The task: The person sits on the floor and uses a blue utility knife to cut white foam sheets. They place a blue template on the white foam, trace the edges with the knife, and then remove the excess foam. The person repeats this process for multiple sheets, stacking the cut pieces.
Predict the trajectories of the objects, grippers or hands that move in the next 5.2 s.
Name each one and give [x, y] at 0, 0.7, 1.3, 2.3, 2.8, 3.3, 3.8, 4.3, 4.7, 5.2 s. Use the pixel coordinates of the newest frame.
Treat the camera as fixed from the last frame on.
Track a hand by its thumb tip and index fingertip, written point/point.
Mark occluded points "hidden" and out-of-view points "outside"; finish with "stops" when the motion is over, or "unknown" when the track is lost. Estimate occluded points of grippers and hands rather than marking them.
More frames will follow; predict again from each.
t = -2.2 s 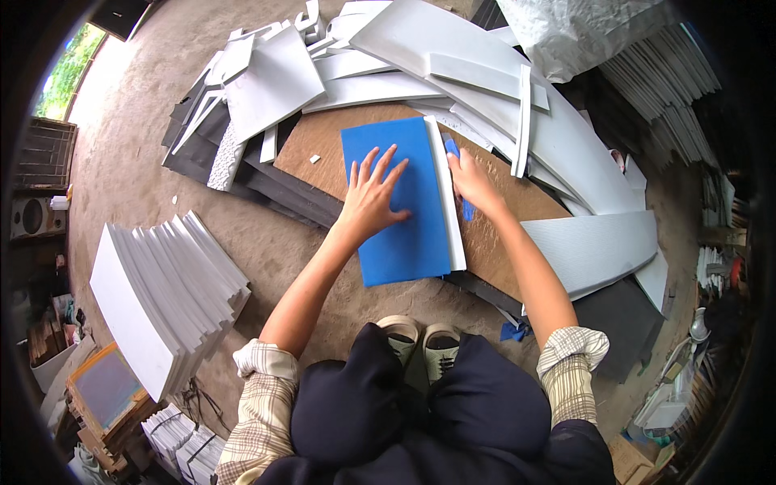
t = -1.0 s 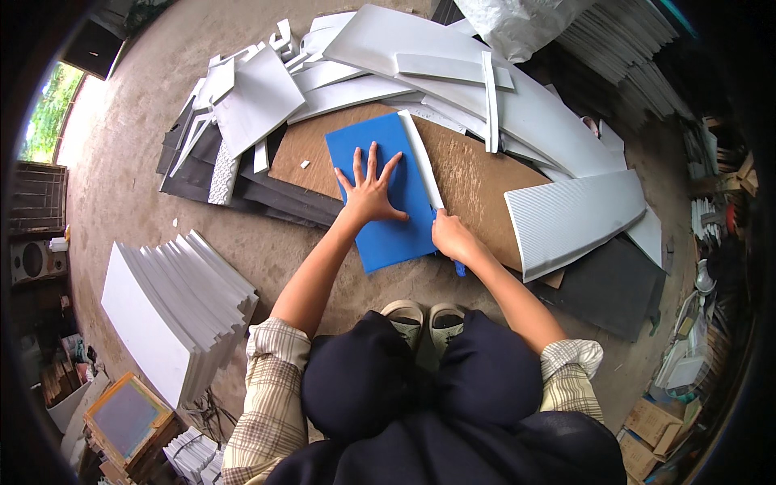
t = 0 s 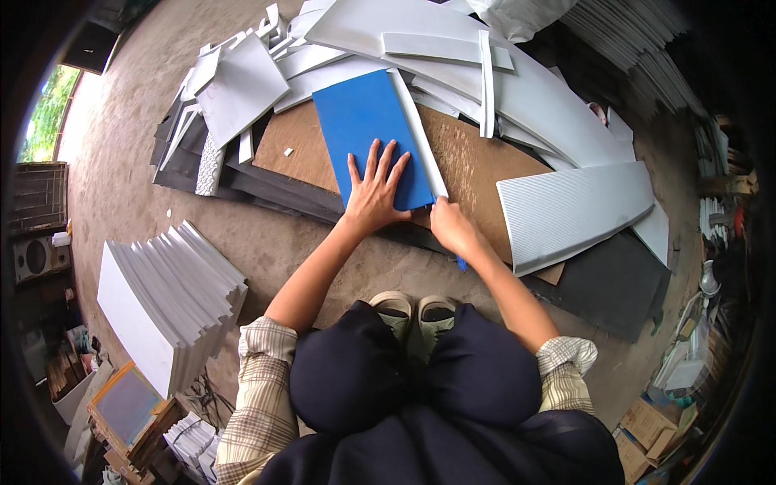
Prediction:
blue utility knife: [451, 236] [446, 150] [418, 104] [450, 248] [429, 124] [415, 116] [453, 216] [475, 219] [439, 138] [472, 136]
short white foam sheet: [415, 136] [415, 136] [415, 136] [415, 136] [415, 136] [415, 136] [415, 136] [415, 136] [416, 120] [421, 140]
left hand: [409, 214]/[407, 154] [394, 171]/[384, 112] [401, 184]/[393, 115] [399, 177]/[389, 112] [401, 179]/[392, 112] [399, 182]/[390, 114] [401, 175]/[391, 110] [396, 176]/[385, 116] [416, 167]/[385, 127] [406, 164]/[371, 120]
right hand: [436, 209]/[442, 208] [428, 124]/[437, 131] [403, 95]/[406, 104] [439, 229]/[448, 230] [414, 98]/[423, 107] [403, 103]/[405, 111] [439, 197]/[441, 205] [464, 200]/[470, 207] [420, 130]/[435, 127] [454, 124]/[470, 115]

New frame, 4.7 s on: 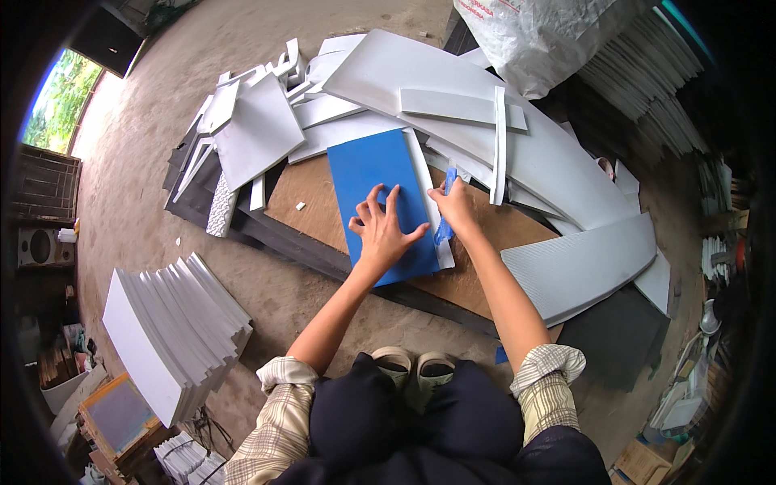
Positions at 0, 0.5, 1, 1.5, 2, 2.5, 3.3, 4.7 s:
blue rectangular template: [382, 206] [380, 200] [355, 226] stops
blue utility knife: [447, 200] [480, 202] [596, 238] [543, 268] [577, 257] [562, 270] [559, 271] [536, 248]
short white foam sheet: [427, 198] [433, 209] [493, 264] [463, 291] [482, 292] [487, 295] [480, 288] [476, 281]
narrow white foam strip: hidden hidden [549, 185] [523, 187] hidden hidden hidden hidden
left hand: [423, 230]/[396, 188] [414, 229]/[382, 184] [434, 125]/[412, 60] [467, 196]/[467, 167] [512, 216]/[525, 177] [528, 216]/[539, 192] [530, 220]/[543, 194] [535, 251]/[553, 234]
right hand: [430, 191]/[444, 188] [463, 190]/[479, 180] [570, 231]/[591, 216] [556, 247]/[544, 237] [571, 265]/[560, 271] [560, 281]/[559, 276] [554, 287]/[554, 287] [525, 272]/[528, 272]

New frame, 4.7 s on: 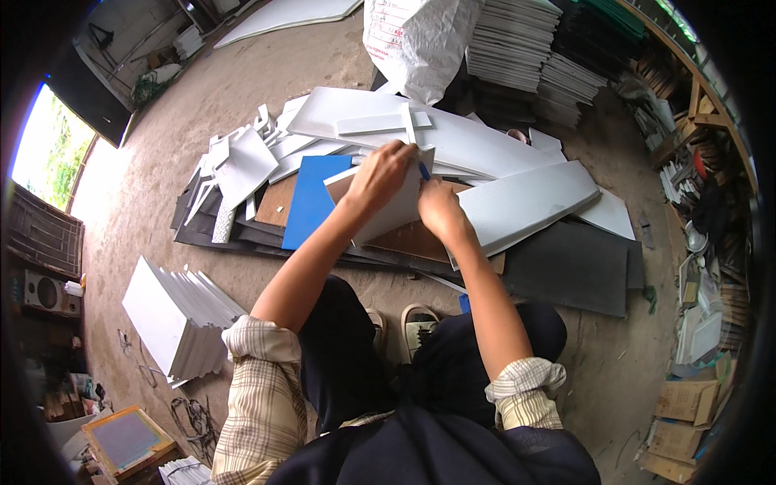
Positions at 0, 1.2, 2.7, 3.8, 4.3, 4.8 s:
blue utility knife: [426, 176] [430, 225] [179, 288] [475, 216] [521, 238] [491, 181]
short white foam sheet: [382, 198] [346, 159] [153, 315] stops
long white foam sheet: [527, 207] [527, 207] [527, 207] [527, 207] [507, 211] [443, 195]
narrow white foam strip: hidden [338, 118] [313, 150] stops
left hand: [406, 163]/[414, 150] [291, 122]/[280, 123] [160, 348]/[148, 353] [412, 237]/[418, 218] [447, 228]/[459, 217] [343, 206]/[350, 205]
right hand: [425, 194]/[430, 196] [427, 230]/[435, 231] [186, 300]/[170, 275] [474, 232]/[480, 212] [518, 248]/[525, 236] [491, 196]/[498, 178]

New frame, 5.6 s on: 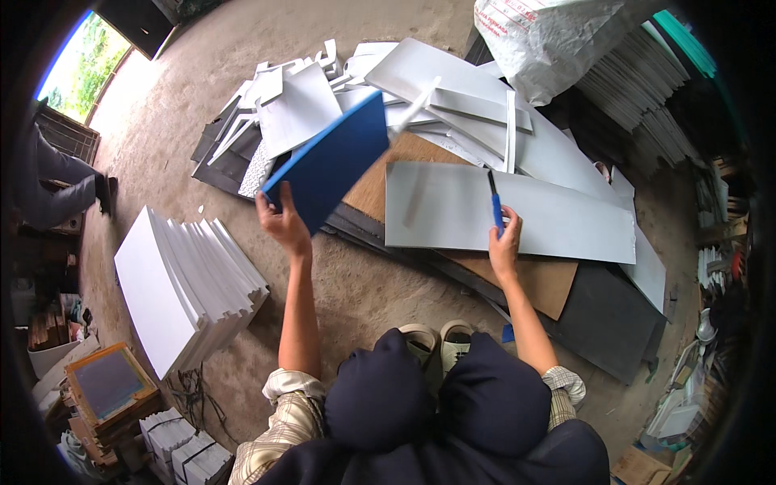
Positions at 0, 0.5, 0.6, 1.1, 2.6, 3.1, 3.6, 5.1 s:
blue rectangular template: [327, 164] [444, 223] [462, 228] [490, 243] [436, 206] [447, 212] [453, 213] [458, 215]
blue utility knife: [497, 209] [564, 236] stops
narrow white foam strip: [415, 109] [415, 109] [415, 109] [444, 139] [423, 128] stops
left hand: [288, 182]/[284, 183] [371, 184]/[377, 191] [398, 188]/[398, 194] [449, 186]/[420, 161] [395, 208]/[393, 190] [396, 208]/[392, 192] [389, 206]/[385, 191] [390, 250]/[399, 207]
right hand: [501, 228]/[511, 208] [543, 226]/[544, 219] [528, 224]/[530, 213] [547, 242]/[555, 232] unknown

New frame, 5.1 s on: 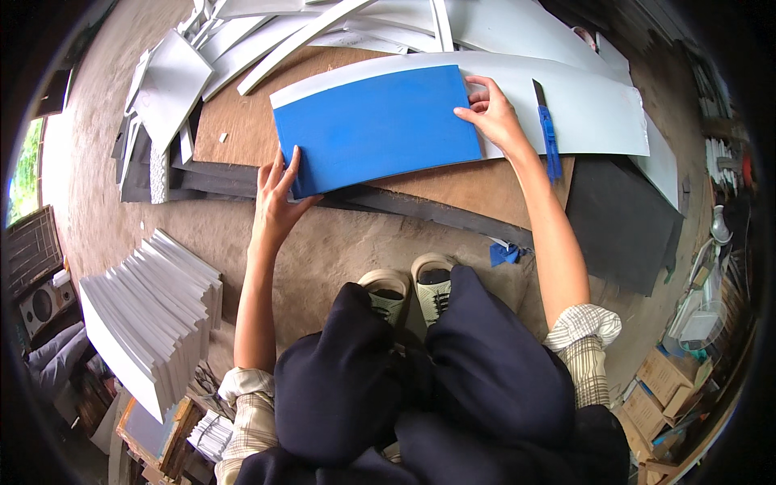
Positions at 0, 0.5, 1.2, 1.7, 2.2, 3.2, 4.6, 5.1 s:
blue rectangular template: [378, 130] [374, 128] [300, 151] [291, 149] [289, 161] [291, 147] [301, 169] [292, 154]
blue utility knife: [548, 133] [548, 133] [548, 133] [548, 133] [506, 112] [413, 110] [429, 213] [417, 110]
left hand: [314, 198]/[300, 148] [285, 148]/[269, 141] [300, 171]/[271, 140] [397, 192]/[376, 121] [394, 182]/[379, 115] [398, 189]/[380, 108] [396, 180]/[378, 103] [399, 189]/[383, 109]
right hand: [456, 112]/[467, 81] [450, 112]/[463, 81] [393, 128]/[409, 95] [453, 132]/[469, 105] [490, 120]/[502, 134] [400, 94]/[412, 89] [423, 202]/[430, 197] [402, 84]/[414, 87]

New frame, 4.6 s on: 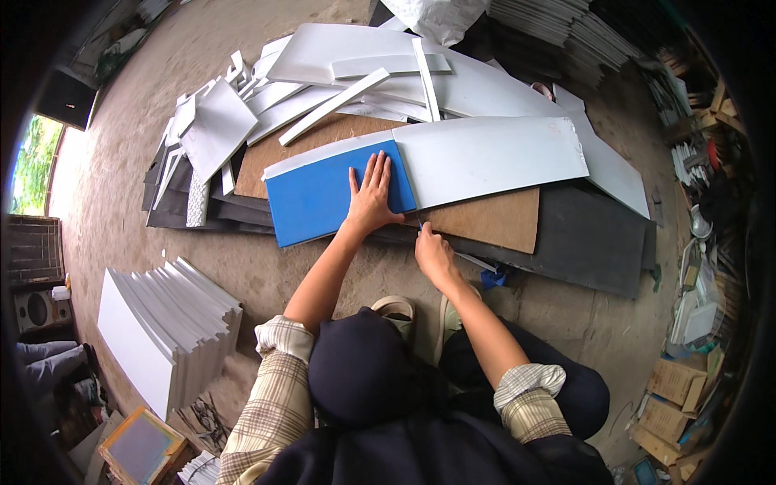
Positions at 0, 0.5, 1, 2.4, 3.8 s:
blue rectangular template: [339, 193] [338, 186] [330, 187] [336, 190] [259, 155]
blue utility knife: [428, 240] [417, 165] [415, 166] [451, 227] [486, 157]
long white foam sheet: [434, 165] [434, 165] [434, 165] [434, 165] [425, 149]
left hand: [400, 220]/[386, 159] [403, 226]/[390, 163] [403, 224]/[389, 163] [413, 217]/[412, 180] [400, 122]/[388, 103]
right hand: [422, 236]/[428, 232] [403, 145]/[411, 148] [400, 149]/[406, 151] [440, 205]/[442, 212] [489, 141]/[478, 143]

